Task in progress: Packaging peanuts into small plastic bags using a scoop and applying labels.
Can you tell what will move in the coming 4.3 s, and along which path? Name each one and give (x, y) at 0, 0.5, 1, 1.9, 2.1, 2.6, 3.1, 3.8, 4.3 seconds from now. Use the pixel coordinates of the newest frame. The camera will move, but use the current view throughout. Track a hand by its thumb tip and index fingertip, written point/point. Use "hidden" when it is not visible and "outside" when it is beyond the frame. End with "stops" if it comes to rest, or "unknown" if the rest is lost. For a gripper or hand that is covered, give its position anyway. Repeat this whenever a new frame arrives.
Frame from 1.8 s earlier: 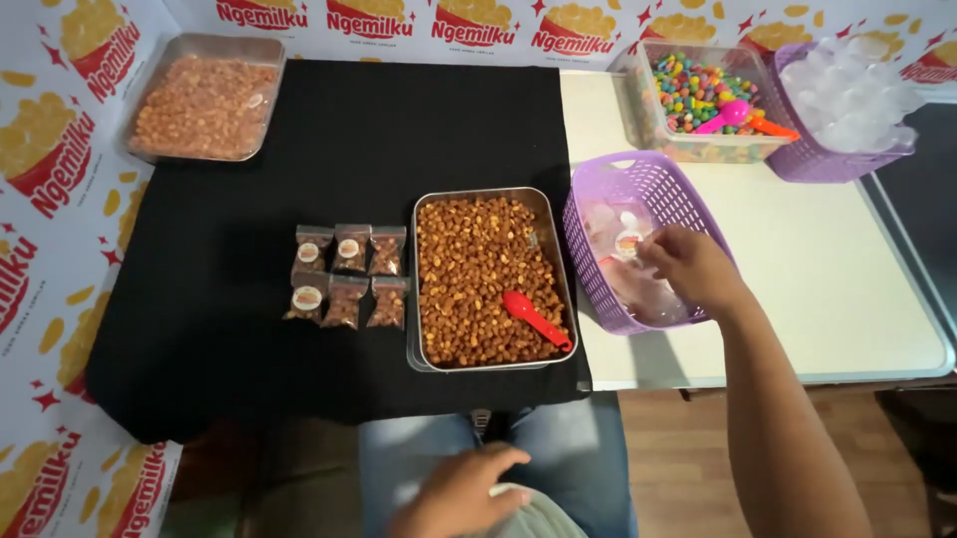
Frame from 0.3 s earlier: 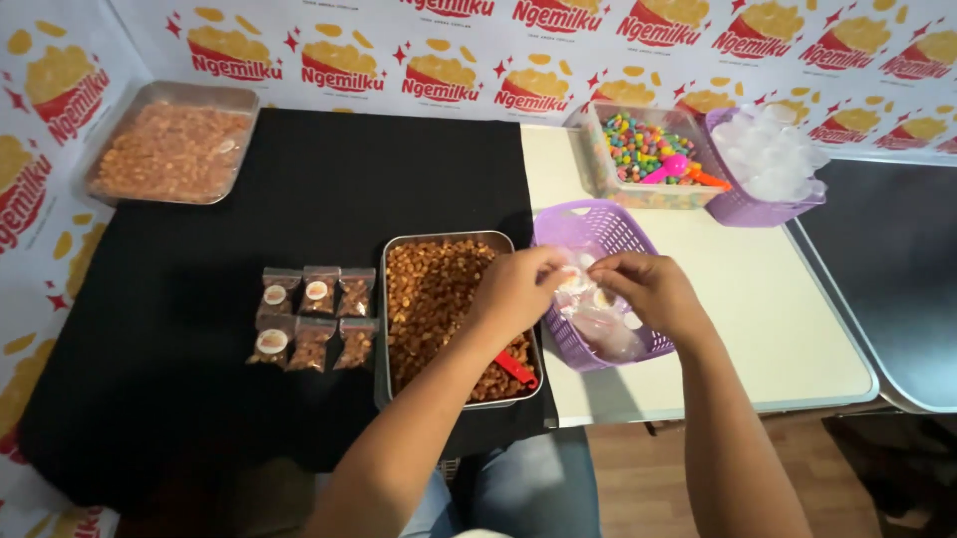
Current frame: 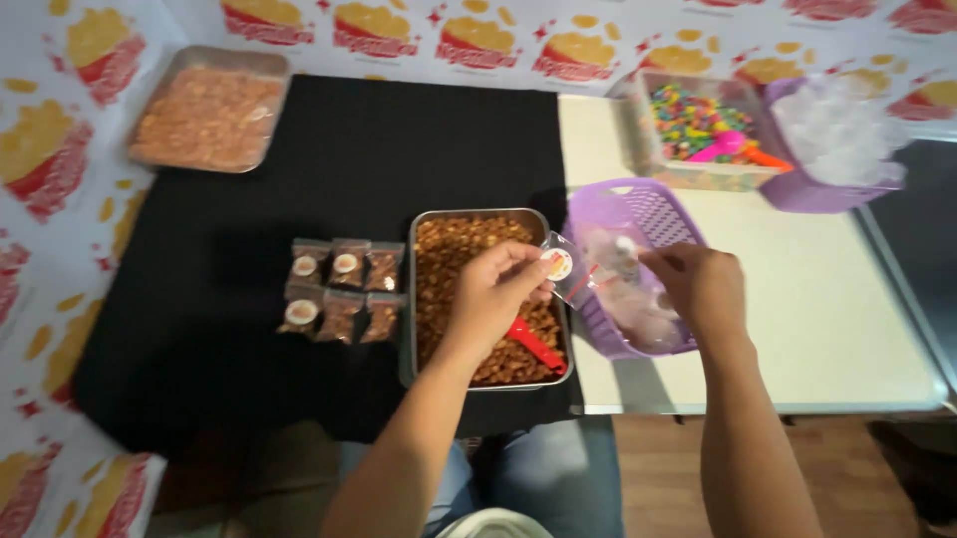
small clear zip bag with round label: (562, 269) (517, 299) (518, 345) (523, 370) (506, 372) (544, 348) (512, 377) (435, 372) (393, 348)
left hand: (549, 263)/(547, 255) (492, 301)/(490, 294) (491, 350)/(488, 342) (507, 378)/(512, 385) (505, 385)/(510, 390) (509, 387)/(503, 371) (534, 394)/(528, 351) (421, 341)/(445, 315) (375, 325)/(385, 300)
right hand: (643, 259)/(655, 259) (619, 299)/(608, 287) (541, 354)/(534, 355) (517, 396)/(517, 391) (537, 382)/(532, 390) (579, 355)/(576, 358) (534, 369)/(533, 376) (502, 364)/(497, 333) (519, 363)/(534, 336)

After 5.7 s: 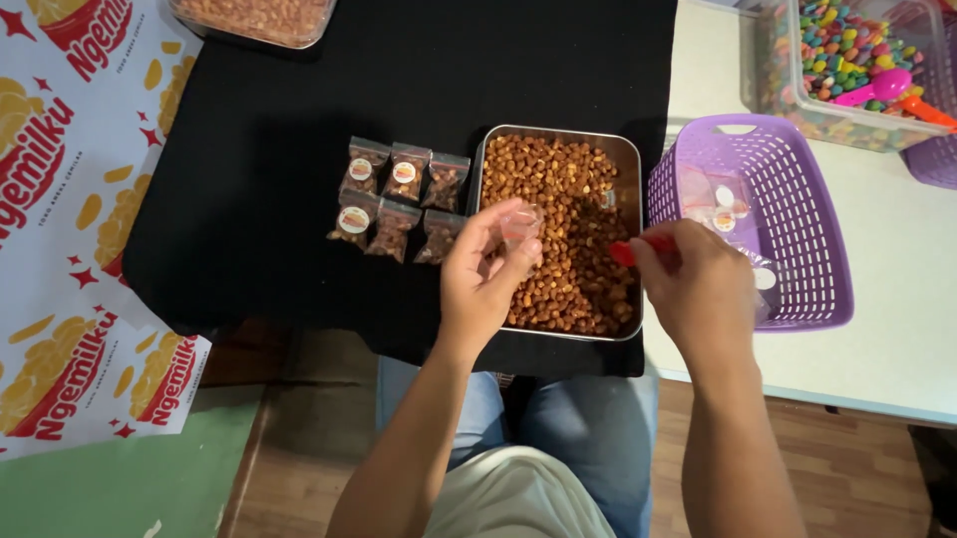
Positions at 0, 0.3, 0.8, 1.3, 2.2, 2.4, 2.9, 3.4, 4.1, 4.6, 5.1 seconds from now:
small clear zip bag with round label: (516, 239) (517, 239) (519, 254) (519, 256) (520, 240) (529, 229) (542, 249) (555, 272) stops
red plastic scoop: (643, 250) (638, 221) (575, 165) (611, 195) (598, 216) (606, 227) (638, 244) (635, 263) (623, 269) (617, 275) (614, 277)
left hand: (534, 244)/(515, 205) (535, 251)/(518, 212) (548, 260)/(531, 222) (547, 258)/(530, 222) (548, 247)/(532, 209) (561, 234)/(540, 193) (574, 267)/(549, 216) (586, 286)/(576, 238) stops
right hand: (634, 246)/(651, 242) (638, 214)/(642, 215) (564, 175)/(558, 168) (605, 191)/(614, 199) (609, 202)/(599, 208) (618, 219)/(603, 219) (677, 243)/(657, 234) (676, 264)/(655, 252) (658, 270)/(638, 258) (646, 271)/(627, 260) (641, 276)/(622, 265)

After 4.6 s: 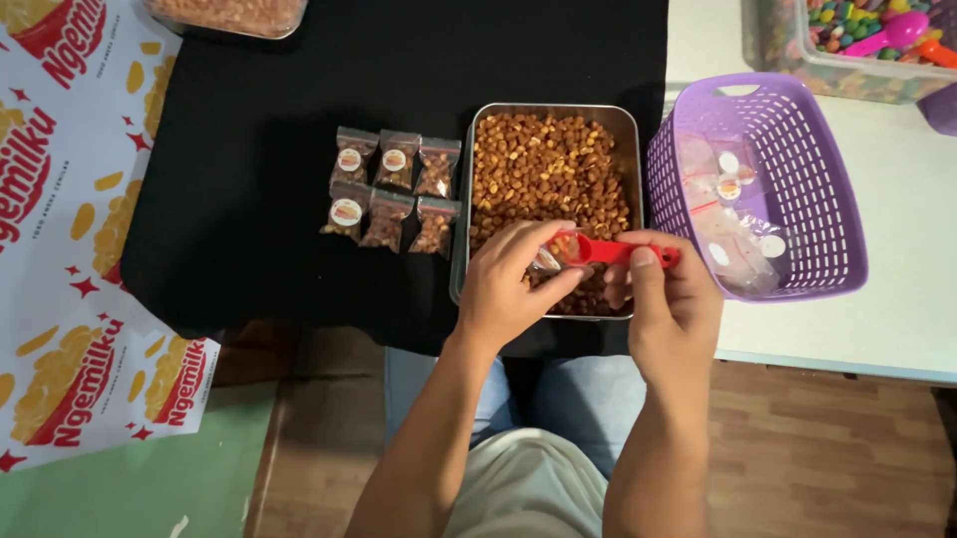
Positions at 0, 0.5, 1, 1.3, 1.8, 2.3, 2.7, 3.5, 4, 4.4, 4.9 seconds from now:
small clear zip bag with round label: (550, 256) (548, 261) (550, 259) (549, 260) (544, 259) (542, 264) (546, 263) (542, 259) (519, 248) stops
red plastic scoop: (613, 253) (611, 255) (616, 256) (615, 256) (603, 253) (604, 255) (610, 256) (669, 251) (645, 253) (634, 239) (618, 221)
left hand: (584, 268)/(571, 224) (587, 268)/(572, 223) (591, 265)/(573, 218) (589, 268)/(572, 222) (586, 271)/(562, 216) (588, 273)/(566, 221) (586, 268)/(566, 228) (585, 266)/(560, 235) (566, 248)/(539, 225) (566, 247)/(544, 224) (569, 253)/(546, 231)
right hand: (643, 247)/(622, 237) (638, 253)/(618, 243) (647, 254)/(628, 243) (647, 255)/(627, 245) (635, 255)/(618, 240) (633, 258)/(617, 245) (640, 260)/(622, 246) (709, 269)/(690, 245) (665, 260)/(650, 245) (649, 250)/(633, 230) (632, 227)/(614, 215)

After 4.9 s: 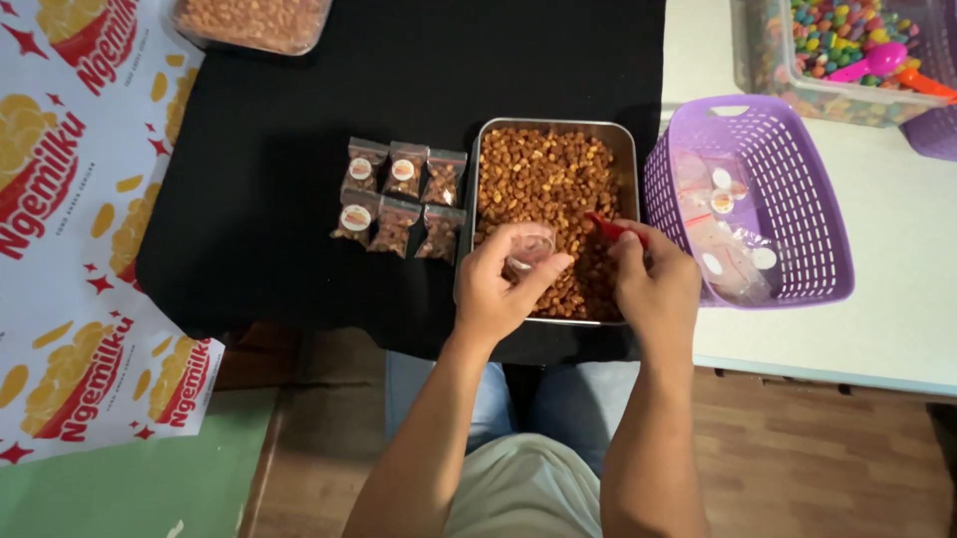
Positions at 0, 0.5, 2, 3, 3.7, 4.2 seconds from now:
small clear zip bag with round label: (526, 254) (527, 253) (557, 278) (556, 276) (524, 254) (522, 254)
red plastic scoop: (618, 232) (630, 243) (635, 266) (631, 267) (646, 199) (610, 200)
left hand: (571, 260)/(549, 238) (570, 259)/(549, 238) (593, 292)/(576, 253) (590, 291)/(576, 257) (568, 260)/(554, 235) (563, 260)/(550, 236)
right hand: (630, 237)/(613, 226) (659, 249)/(638, 237) (668, 265)/(647, 249) (662, 271)/(640, 253) (665, 206)/(656, 190) (620, 200)/(609, 193)

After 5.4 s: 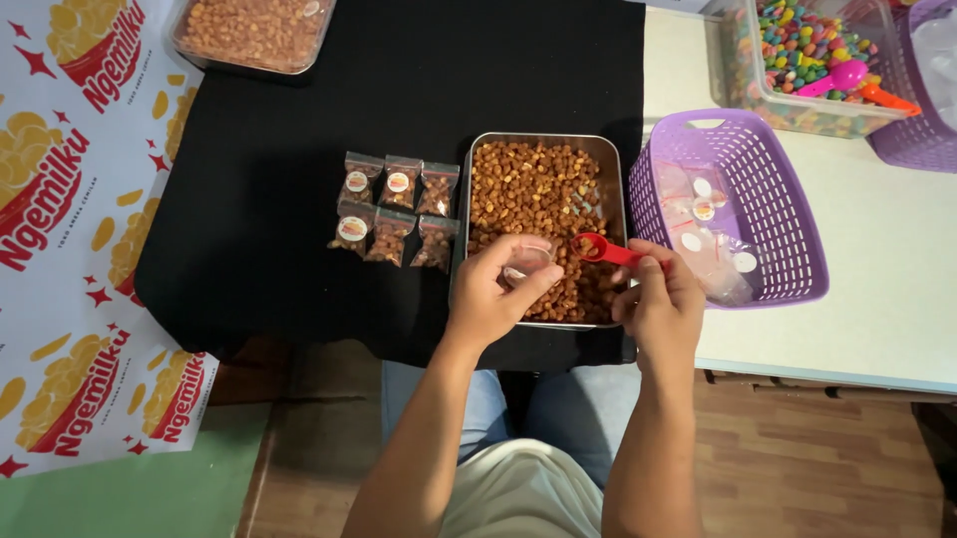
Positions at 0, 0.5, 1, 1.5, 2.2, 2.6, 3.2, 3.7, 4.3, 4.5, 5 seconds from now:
small clear zip bag with round label: (525, 266) (534, 274) (545, 278) (544, 286) stops
red plastic scoop: (618, 254) (621, 254) (620, 264) (608, 274) (600, 277) stops
left hand: (565, 272)/(550, 246) (575, 284)/(561, 254) (576, 289)/(562, 264) (582, 299)/(569, 266) (582, 307)/(566, 273) (580, 305)/(563, 277) (583, 306)/(558, 283) stops
right hand: (649, 260)/(630, 245) (655, 262)/(635, 247) (664, 267)/(640, 250) (645, 274)/(621, 259) (634, 276)/(611, 261) stops

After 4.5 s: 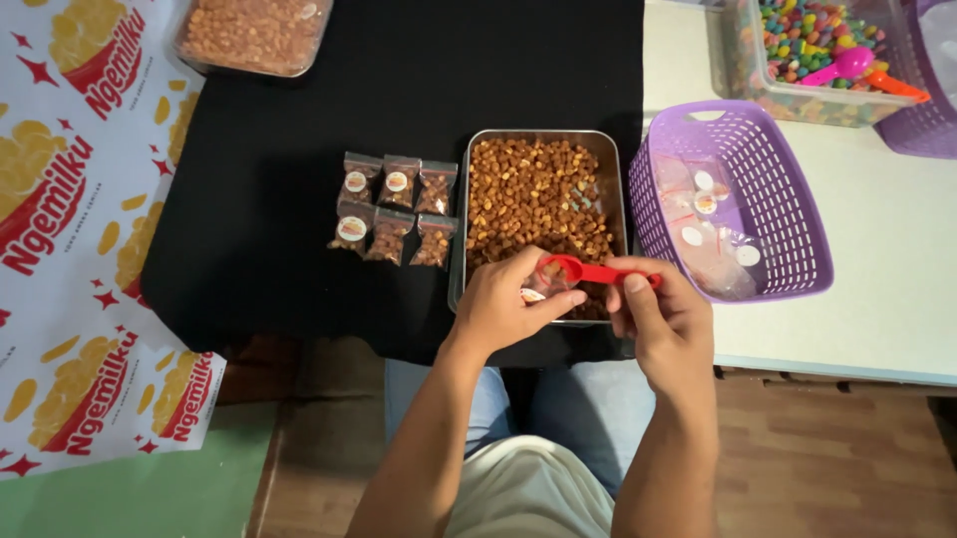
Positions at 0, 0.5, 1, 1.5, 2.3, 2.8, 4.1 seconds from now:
small clear zip bag with round label: (538, 287) (538, 286) (538, 285) (538, 282) (502, 263) (503, 259) (522, 272)
red plastic scoop: (600, 273) (597, 271) (599, 274) (591, 272) (590, 145) (581, 185) (617, 229)
left hand: (581, 301)/(553, 282) (580, 303)/(553, 278) (579, 302)/(554, 275) (576, 298)/(556, 272) (547, 263)/(523, 246) (541, 258)/(519, 249) (565, 282)/(546, 263)
right hand: (631, 275)/(608, 260) (628, 273)/(605, 259) (630, 278)/(605, 264) (625, 288)/(600, 269) (600, 146)/(592, 145) (587, 181)/(569, 182) (643, 245)/(626, 226)

